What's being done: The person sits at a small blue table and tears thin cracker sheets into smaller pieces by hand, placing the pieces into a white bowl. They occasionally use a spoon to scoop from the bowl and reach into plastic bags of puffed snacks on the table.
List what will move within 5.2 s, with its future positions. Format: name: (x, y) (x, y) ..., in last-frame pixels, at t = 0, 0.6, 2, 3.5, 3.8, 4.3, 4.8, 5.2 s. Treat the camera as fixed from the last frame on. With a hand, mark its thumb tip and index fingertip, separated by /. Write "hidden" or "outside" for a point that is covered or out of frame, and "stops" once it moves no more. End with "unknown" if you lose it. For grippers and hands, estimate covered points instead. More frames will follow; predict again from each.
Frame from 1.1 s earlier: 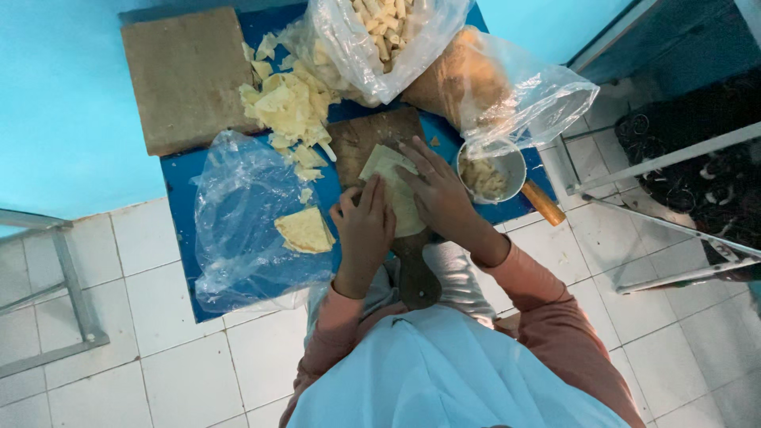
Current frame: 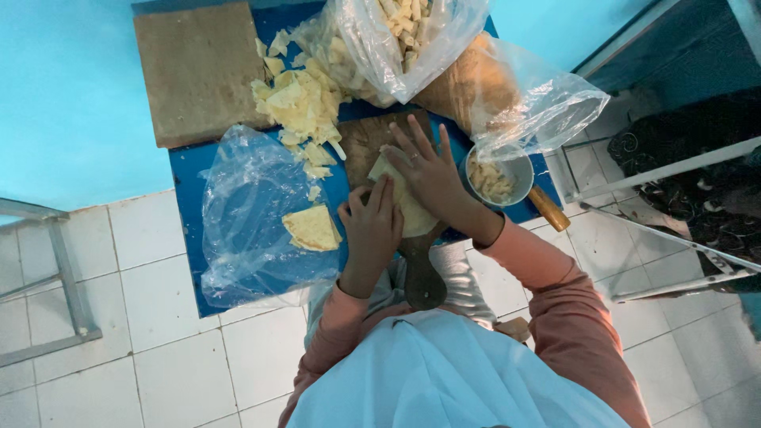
small white plastic spoon: hidden hidden hidden hidden hidden hidden (552, 136) (436, 213)
left hand: (396, 209)/(389, 179) (397, 205)/(389, 178) (397, 207)/(389, 179) (390, 227)/(379, 223) (389, 224)/(382, 219) (390, 226)/(380, 211) (382, 227)/(375, 213) (380, 232)/(373, 218)
right hand: (402, 171)/(386, 147) (411, 164)/(399, 139) (406, 159)/(400, 144) (494, 118)/(499, 99) (496, 113)/(503, 96) (518, 104)/(532, 89) (583, 139)/(600, 136) (471, 209)/(482, 201)

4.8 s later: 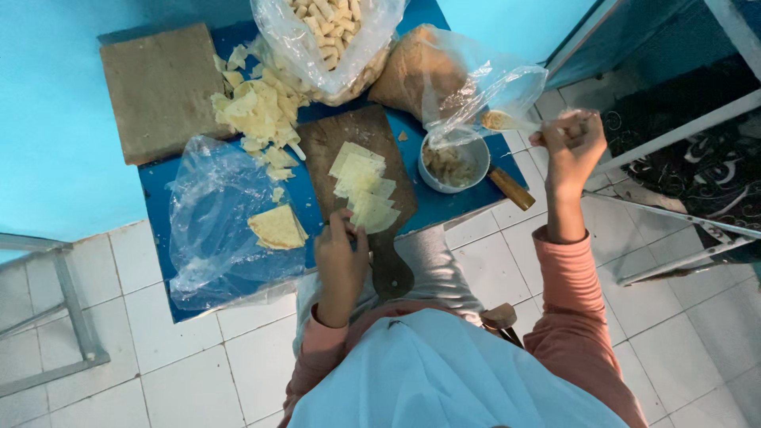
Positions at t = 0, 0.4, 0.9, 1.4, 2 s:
small white plastic spoon: (517, 122) (412, 209) (392, 231) (466, 187) hidden
left hand: (360, 227)/(350, 213) (358, 232)/(348, 218) (358, 231)/(350, 220) (366, 233)/(361, 228) (363, 233)/(358, 229)
right hand: (547, 123)/(562, 118) (445, 202)/(454, 193) (421, 262)/(424, 254) (486, 204)/(506, 207) (397, 232)/(410, 200)

